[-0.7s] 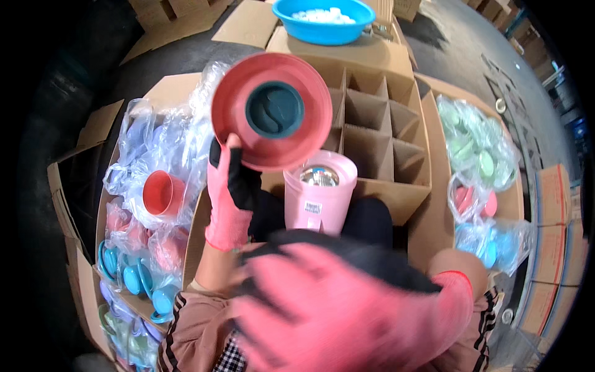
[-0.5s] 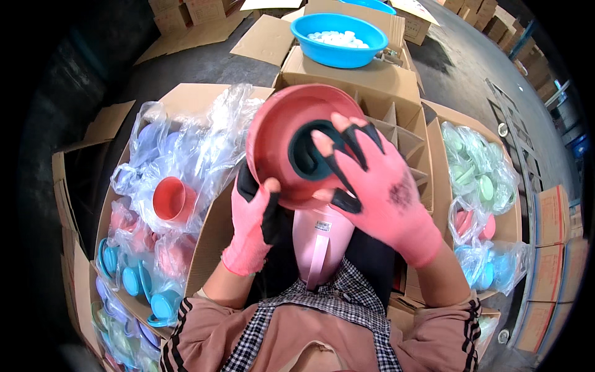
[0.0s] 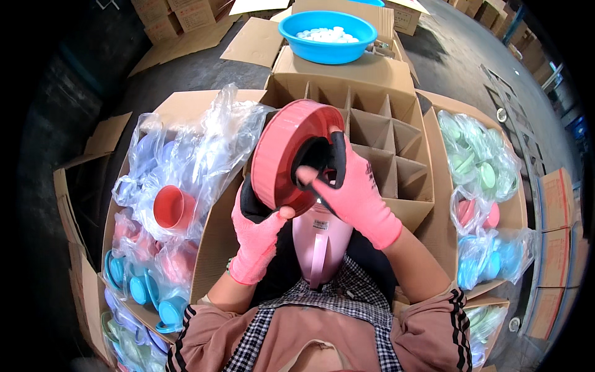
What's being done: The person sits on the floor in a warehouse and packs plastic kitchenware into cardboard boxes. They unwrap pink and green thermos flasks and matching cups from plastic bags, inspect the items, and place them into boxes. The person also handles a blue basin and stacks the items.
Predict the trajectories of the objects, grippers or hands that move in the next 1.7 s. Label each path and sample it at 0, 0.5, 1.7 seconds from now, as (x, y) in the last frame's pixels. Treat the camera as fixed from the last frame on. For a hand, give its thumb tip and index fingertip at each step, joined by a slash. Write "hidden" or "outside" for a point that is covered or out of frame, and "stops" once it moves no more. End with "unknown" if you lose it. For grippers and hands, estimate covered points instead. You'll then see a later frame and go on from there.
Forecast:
round pink lid with dark green center: (297, 158) (324, 169) (349, 196)
left hand: (292, 209)/(259, 168) (319, 241)/(296, 193) (326, 260)/(323, 237)
right hand: (296, 186)/(326, 131) (312, 202)/(334, 143) (355, 196)/(334, 174)

